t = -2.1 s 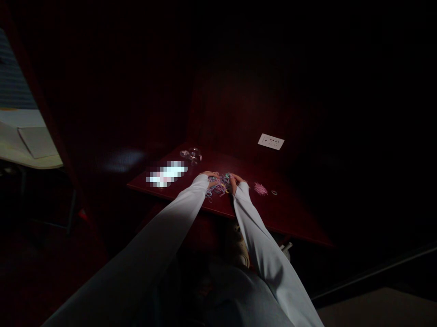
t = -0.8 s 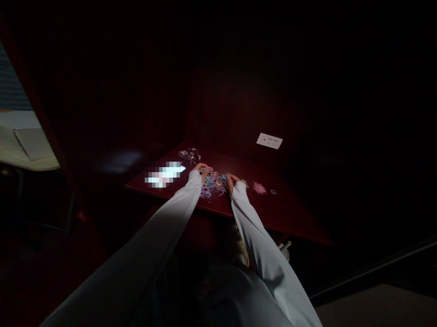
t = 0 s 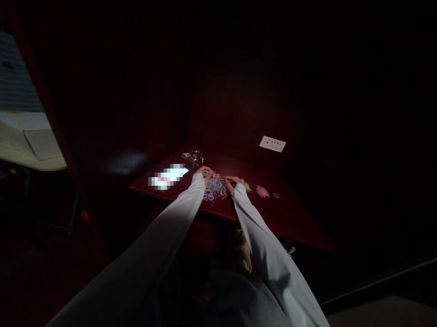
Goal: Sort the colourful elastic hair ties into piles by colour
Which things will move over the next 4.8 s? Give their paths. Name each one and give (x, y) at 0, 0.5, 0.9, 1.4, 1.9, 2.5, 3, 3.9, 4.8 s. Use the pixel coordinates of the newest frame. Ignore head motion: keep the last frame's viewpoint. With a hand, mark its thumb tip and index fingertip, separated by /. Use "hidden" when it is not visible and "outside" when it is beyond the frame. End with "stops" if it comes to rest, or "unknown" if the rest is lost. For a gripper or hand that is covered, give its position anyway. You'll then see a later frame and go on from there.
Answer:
right hand: (225, 179)/(223, 178) (215, 180)/(216, 179) (218, 178)/(219, 180) (227, 183)/(227, 184) (229, 185)/(228, 187) (229, 185)/(227, 185) (223, 185)/(223, 187) (228, 179)/(228, 185) (260, 180)/(258, 186)

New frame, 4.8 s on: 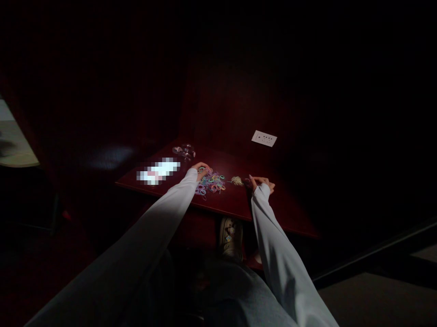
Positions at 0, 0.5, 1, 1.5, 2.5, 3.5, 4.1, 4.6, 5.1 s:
pink hair tie: hidden hidden hidden hidden (212, 175) (223, 174) (240, 176) (247, 176) hidden
right hand: (251, 173)/(250, 180) (235, 175)/(235, 176) (227, 179)/(229, 184) (220, 169)/(218, 175) (210, 177)/(210, 176) (223, 172)/(221, 175) (240, 174)/(239, 177) (248, 178)/(245, 176) (227, 184)/(224, 179)

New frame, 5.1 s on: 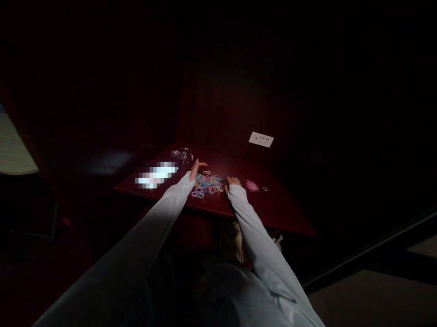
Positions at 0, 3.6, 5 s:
right hand: (225, 185)/(222, 181) (216, 173)/(212, 172) (218, 175)/(218, 178)

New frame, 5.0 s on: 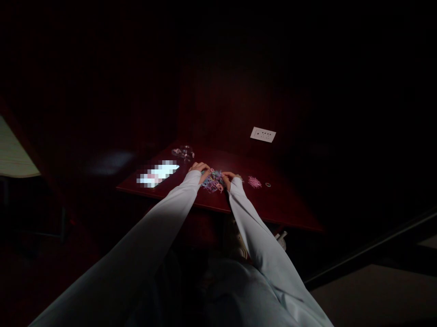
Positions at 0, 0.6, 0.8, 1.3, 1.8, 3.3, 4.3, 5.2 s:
left hand: (208, 171)/(211, 173) (211, 175)/(215, 173) (210, 173)/(213, 173) (208, 172)/(212, 172) (209, 173)/(212, 173) (209, 171)/(211, 172) (210, 171)/(211, 174) (186, 155)/(199, 160)

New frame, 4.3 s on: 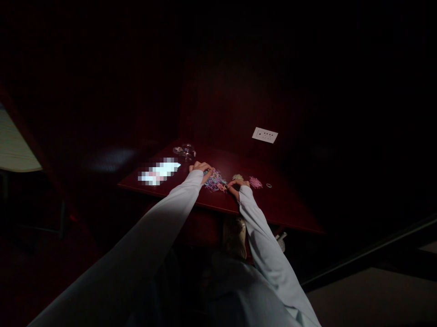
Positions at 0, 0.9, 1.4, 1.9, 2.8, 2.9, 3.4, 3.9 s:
left hand: (211, 170)/(212, 173) (187, 154)/(201, 159) (192, 152)/(207, 160) (210, 170)/(211, 168) (202, 159)/(209, 166) (203, 160)/(210, 167) (209, 159)/(213, 167) (218, 188)/(219, 175)
right hand: (226, 185)/(228, 187) (224, 182)/(228, 180) (211, 177)/(212, 175) (231, 171)/(226, 170) (213, 189)/(219, 171) (212, 188)/(218, 172) (226, 176)/(223, 175) (226, 180)/(226, 180)

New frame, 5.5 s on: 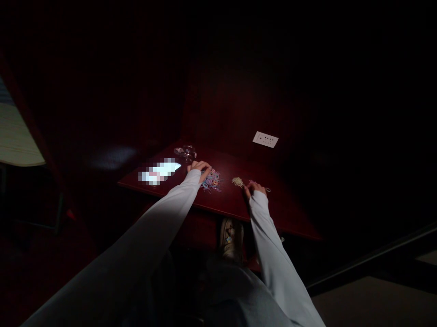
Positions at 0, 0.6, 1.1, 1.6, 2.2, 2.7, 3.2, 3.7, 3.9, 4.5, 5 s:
right hand: (246, 184)/(246, 189) (224, 180)/(224, 181) (234, 181)/(235, 185) (256, 190)/(259, 196) (257, 194)/(258, 198) (243, 185)/(244, 187) (218, 186)/(217, 186) (219, 183)/(219, 186) (221, 183)/(221, 185) (249, 187)/(249, 190) (262, 196)/(265, 201)

